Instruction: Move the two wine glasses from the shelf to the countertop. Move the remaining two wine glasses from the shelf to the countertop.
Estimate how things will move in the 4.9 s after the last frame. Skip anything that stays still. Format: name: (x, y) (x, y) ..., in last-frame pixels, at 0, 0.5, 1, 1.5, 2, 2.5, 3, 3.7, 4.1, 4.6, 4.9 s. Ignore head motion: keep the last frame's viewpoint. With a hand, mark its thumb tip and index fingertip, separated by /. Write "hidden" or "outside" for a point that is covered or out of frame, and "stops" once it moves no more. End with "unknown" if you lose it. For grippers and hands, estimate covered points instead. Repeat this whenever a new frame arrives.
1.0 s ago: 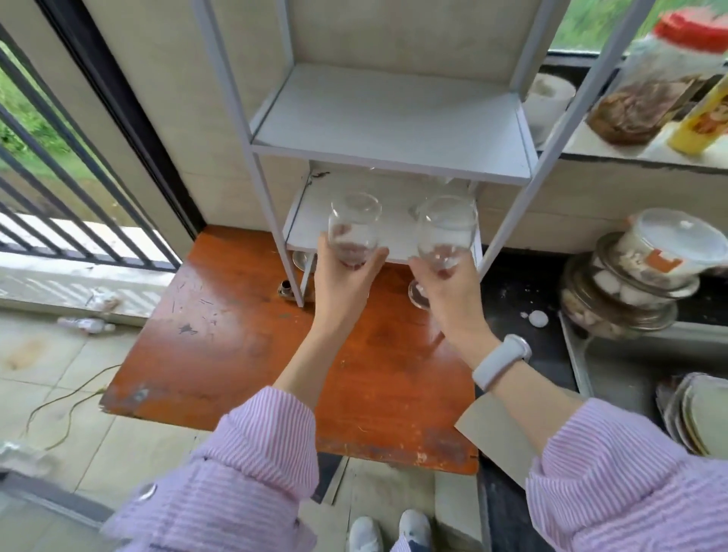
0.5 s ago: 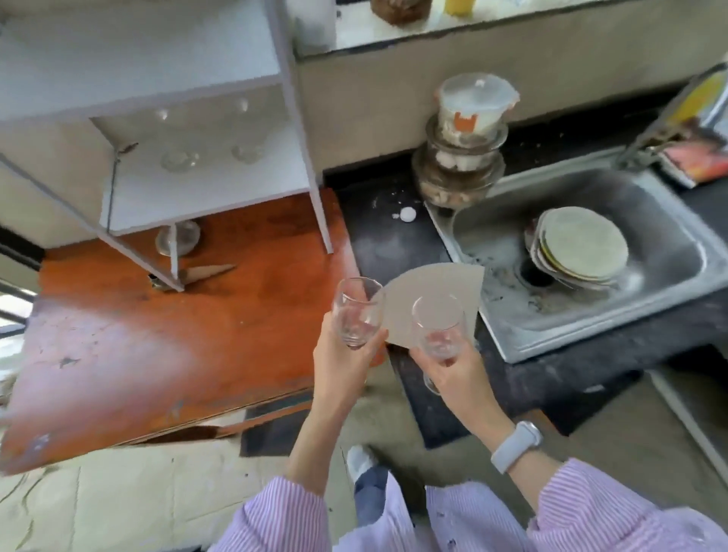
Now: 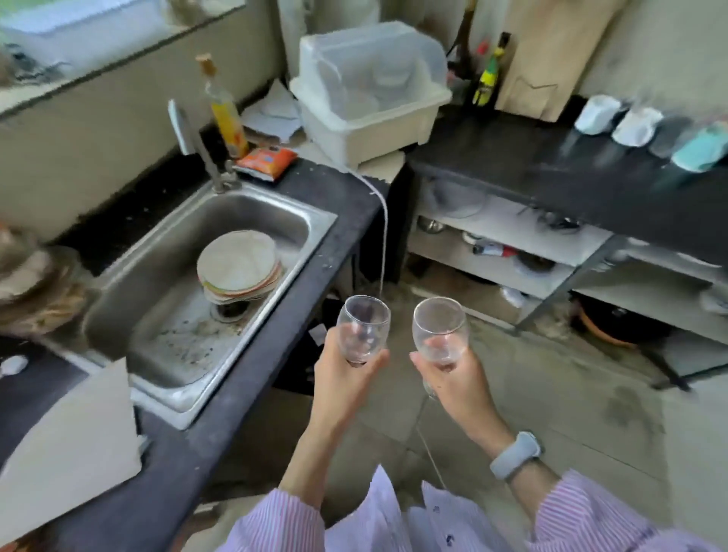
clear wine glass: (363, 331) (591, 251) (635, 143) (609, 123) (591, 122) stops
clear wine glass: (440, 336) (670, 286) (702, 169) (646, 137) (619, 131) (618, 125) stops
left hand: (388, 353)/(368, 338) (600, 276)/(586, 257) (642, 161)/(630, 151) (621, 134)/(605, 128) (602, 132)/(590, 122) (581, 157)/(575, 147) (579, 156)/(568, 147) (468, 236)/(449, 237) (421, 515)/(399, 531) outside outside
right hand: (409, 355)/(422, 352) (625, 292)/(637, 295) (666, 183)/(679, 186) (628, 142)/(633, 145) (601, 135)/(609, 137) (605, 158)/(606, 153) (597, 160)/(599, 152) (489, 210)/(477, 217) (409, 408)/(397, 416) outside outside

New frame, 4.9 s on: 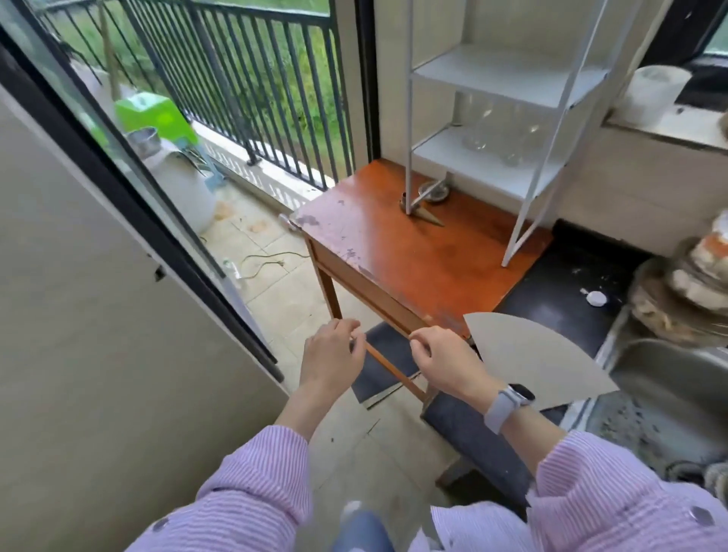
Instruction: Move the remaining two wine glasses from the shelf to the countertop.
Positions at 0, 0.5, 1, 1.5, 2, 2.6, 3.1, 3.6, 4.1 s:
clear wine glass: (479, 117) (479, 117) (479, 117) (476, 124) (458, 187) outside hidden hidden hidden
clear wine glass: (523, 133) (523, 133) (523, 133) (519, 140) (502, 214) outside hidden hidden hidden
left hand: (359, 333)/(358, 325) (423, 177)/(425, 170) (464, 144)/(457, 125) (481, 140)/(477, 131) (466, 201)/(462, 199) outside unknown
right hand: (414, 341)/(409, 345) (466, 184)/(478, 175) (501, 150)/(524, 145) (500, 147)/(508, 143) (479, 217)/(484, 216) outside unknown

